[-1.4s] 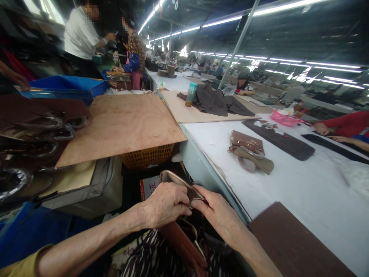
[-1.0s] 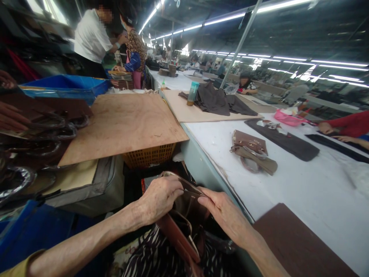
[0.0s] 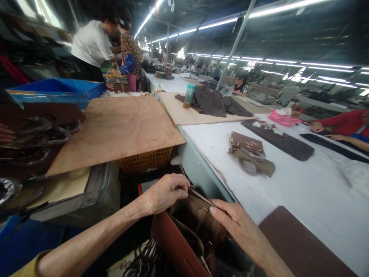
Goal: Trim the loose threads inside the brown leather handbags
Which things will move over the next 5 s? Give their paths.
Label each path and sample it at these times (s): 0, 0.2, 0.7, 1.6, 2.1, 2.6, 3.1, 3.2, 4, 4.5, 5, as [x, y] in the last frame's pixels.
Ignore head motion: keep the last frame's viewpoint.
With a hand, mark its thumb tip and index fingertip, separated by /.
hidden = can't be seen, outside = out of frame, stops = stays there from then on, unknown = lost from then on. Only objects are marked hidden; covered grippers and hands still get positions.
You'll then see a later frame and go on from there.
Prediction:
brown leather handbag: [187, 235] [188, 235] [191, 239] [195, 250] [190, 253] [195, 249] [208, 270] [208, 270] [201, 261] [199, 258] [202, 258]
left hand: [186, 194]/[184, 199] [185, 193]/[184, 197] [187, 192]/[187, 196] [187, 199]/[194, 195] [186, 204]/[197, 193] [171, 210]/[194, 206] [193, 209]/[207, 216] [195, 208]/[209, 215] [196, 205]/[199, 213] [197, 205]/[200, 209] [200, 205]/[202, 207]
right hand: [212, 206]/[205, 216] [214, 208]/[207, 213] [215, 212]/[212, 224] [221, 214]/[217, 221] [200, 202]/[197, 207] [208, 206]/[211, 217] [235, 232]/[236, 247] [234, 231]/[233, 245] [227, 222]/[227, 235] [226, 222]/[226, 234] [227, 222]/[230, 236]

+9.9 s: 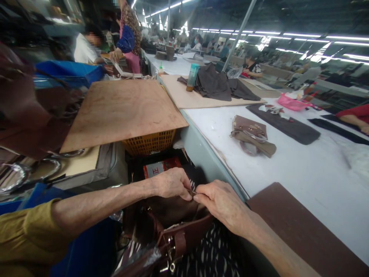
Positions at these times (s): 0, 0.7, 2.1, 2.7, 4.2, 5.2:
brown leather handbag: [176, 231] [174, 231] [176, 225] [176, 224] stops
left hand: [189, 199]/[191, 200] [187, 202]/[184, 190] [176, 188]/[177, 192] [175, 189]/[175, 191] [164, 185]/[161, 193] [166, 188]/[155, 194]
right hand: [196, 194]/[203, 206] [187, 207]/[189, 203] [186, 200]/[190, 197] [182, 192]/[184, 197] [181, 188]/[194, 193] [172, 190]/[182, 198]

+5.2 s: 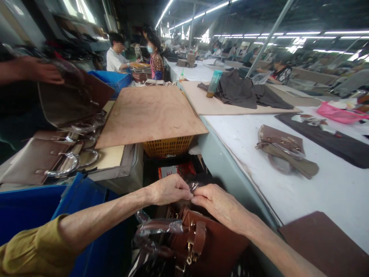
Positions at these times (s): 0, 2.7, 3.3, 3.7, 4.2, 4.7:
brown leather handbag: [205, 239] [224, 222] [227, 206] [206, 217] [204, 233] [204, 220]
left hand: [191, 197]/[179, 201] [164, 159]/[166, 154] [189, 203]/[192, 180] [159, 204]/[175, 195] [166, 193]/[182, 194] [175, 188]/[186, 188]
right hand: [197, 200]/[206, 211] [241, 215]/[234, 211] [259, 197]/[253, 192] [230, 214]/[221, 215] [235, 243]/[228, 212] [240, 205]/[249, 214]

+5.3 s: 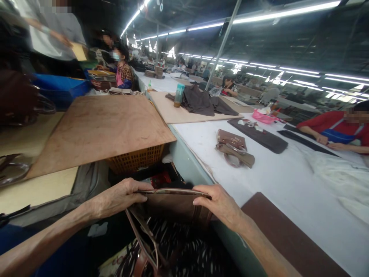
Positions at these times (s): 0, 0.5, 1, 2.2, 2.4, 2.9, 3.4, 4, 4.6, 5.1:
brown leather handbag: [168, 225] [169, 224] [164, 223] [160, 226] [159, 226] [163, 228] [168, 222] [156, 235] [183, 225] [159, 256]
left hand: [146, 200]/[155, 203] [148, 199]/[153, 204] [148, 198]/[154, 202] [147, 196]/[155, 198] [149, 196]/[155, 200] [151, 195]/[153, 201] [151, 195]/[153, 202] [152, 203]/[154, 189] [158, 213]/[156, 176] [143, 231]/[160, 209]
right hand: [195, 200]/[200, 205] [194, 195]/[202, 204] [183, 198]/[184, 193] [166, 189]/[172, 195] [163, 193]/[166, 195] [162, 192]/[168, 197] [199, 190]/[209, 201] [155, 201]/[156, 198] [193, 185]/[198, 188] [186, 226]/[194, 223]

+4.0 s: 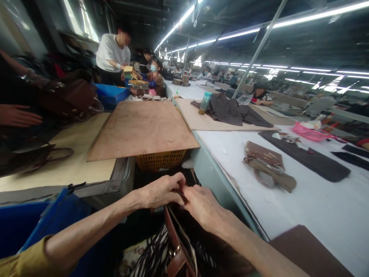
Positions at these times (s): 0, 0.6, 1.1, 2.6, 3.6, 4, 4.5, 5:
brown leather handbag: [184, 235] [210, 233] [186, 256] [184, 253] [180, 253] [180, 252] [178, 255] [179, 255]
left hand: [182, 203]/[184, 190] [186, 214]/[184, 178] [173, 227]/[187, 211] [174, 229]/[183, 218] [178, 225]/[180, 218] [168, 213]/[169, 219] [169, 215]/[171, 220] [164, 216]/[163, 222]
right hand: [183, 202]/[183, 200] [222, 195]/[228, 200] [213, 235]/[222, 234] [197, 213]/[208, 221] [186, 214]/[190, 220] [185, 212]/[191, 218] [176, 218]/[186, 219] [177, 218]/[186, 222]

